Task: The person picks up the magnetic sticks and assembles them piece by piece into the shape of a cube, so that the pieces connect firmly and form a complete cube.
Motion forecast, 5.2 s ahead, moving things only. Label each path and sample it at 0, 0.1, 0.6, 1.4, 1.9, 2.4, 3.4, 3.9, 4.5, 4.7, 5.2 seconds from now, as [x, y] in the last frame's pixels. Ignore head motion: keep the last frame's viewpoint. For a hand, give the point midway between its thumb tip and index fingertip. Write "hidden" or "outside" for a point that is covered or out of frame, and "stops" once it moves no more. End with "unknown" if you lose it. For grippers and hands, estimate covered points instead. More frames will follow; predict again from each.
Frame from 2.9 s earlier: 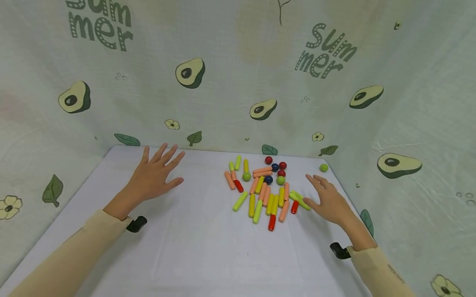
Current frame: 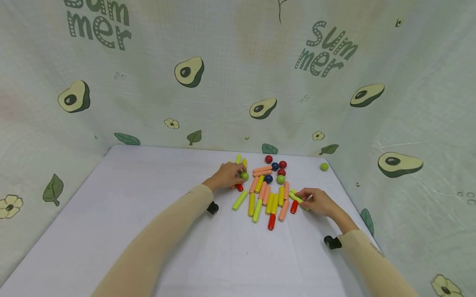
green magnetic ball: [245, 176] [244, 176] [244, 178] [235, 176] [214, 187] [205, 193] stops
lime green magnetic stick: [298, 200] [298, 200] [299, 200] [299, 200] [297, 199] [297, 198] [252, 190] [229, 192] [216, 195] stops
left hand: [247, 178] [246, 179] [248, 181] [238, 180] [216, 190] [207, 197] stops
right hand: [300, 203] [300, 203] [300, 203] [300, 203] [300, 203] [302, 202] [255, 193] [232, 194] [219, 195] [219, 196] [218, 200]

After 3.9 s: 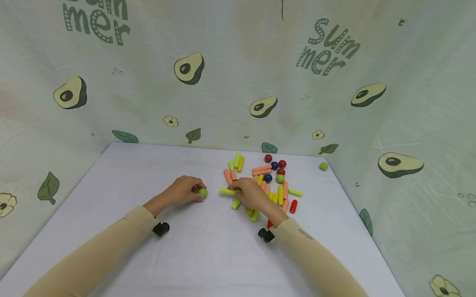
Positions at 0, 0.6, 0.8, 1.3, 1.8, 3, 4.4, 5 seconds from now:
lime green magnetic stick: [228, 191] [215, 194] [216, 194] [215, 196] [213, 198] [210, 206] [206, 209] [202, 211]
lime green magnetic stick: [237, 203] hidden hidden hidden hidden [237, 202] [221, 192] [219, 193]
right hand: [231, 193] [218, 195] [218, 195] [217, 199] [216, 201] [238, 203] [223, 194] [221, 195]

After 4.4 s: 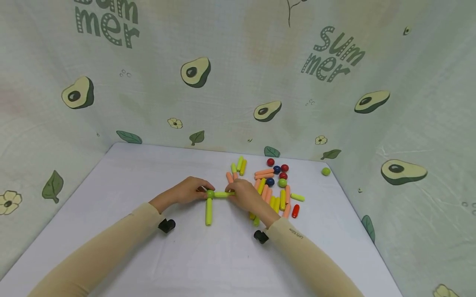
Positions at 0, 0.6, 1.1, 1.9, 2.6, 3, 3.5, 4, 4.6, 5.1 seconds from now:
lime green magnetic stick: [209, 211] [205, 213] [204, 213] [203, 213] stops
dark blue magnetic ball: [270, 182] [270, 182] [270, 182] [271, 181] [263, 184] [245, 193] [239, 195] stops
right hand: [226, 197] [224, 198] [232, 195] [269, 183] [261, 186] [244, 196] [237, 198] stops

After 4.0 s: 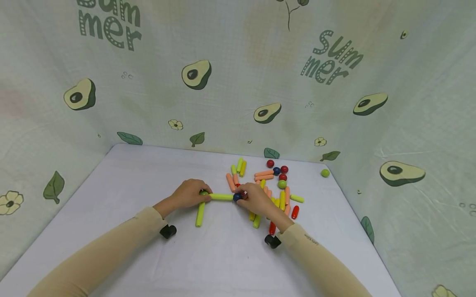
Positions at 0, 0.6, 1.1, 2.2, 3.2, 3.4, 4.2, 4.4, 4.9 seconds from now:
green magnetic ball: [205, 195] [204, 195] [204, 195] [198, 216] [195, 226] stops
lime green magnetic stick: [200, 214] [200, 214] [201, 215] [211, 231] [212, 237] stops
lime green magnetic stick: [221, 197] [221, 197] [221, 197] [213, 204] [206, 211] [206, 210] [202, 210] stops
dark blue magnetic ball: [237, 196] [237, 197] [237, 198] [226, 194] [217, 195] [216, 195] [209, 194] stops
right hand: [235, 199] [236, 200] [236, 199] [227, 195] [219, 198] [229, 195] [269, 182] [267, 181] [265, 182]

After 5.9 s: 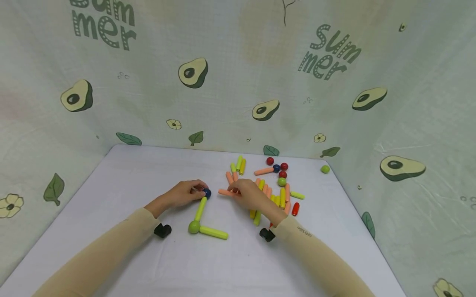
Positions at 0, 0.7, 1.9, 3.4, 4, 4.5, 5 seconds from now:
peach magnetic stick: [228, 193] [220, 197] stops
green magnetic ball: hidden hidden hidden [281, 182] [254, 187] [239, 195] [235, 196]
right hand: [229, 195] [222, 198] [221, 196] [281, 183] [253, 188] [238, 197] [233, 198]

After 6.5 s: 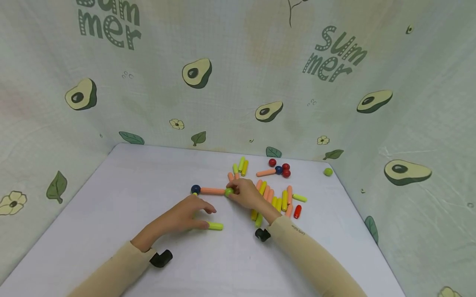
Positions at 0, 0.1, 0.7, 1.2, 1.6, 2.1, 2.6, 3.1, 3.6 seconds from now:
red magnetic ball: [286, 173] [286, 173] [286, 173] [287, 173] [287, 173] [284, 177] [252, 206] [231, 222] [228, 223]
right hand: [227, 193] [227, 193] [228, 193] [268, 177] [286, 176] [281, 179] [250, 210] [227, 227] [225, 228]

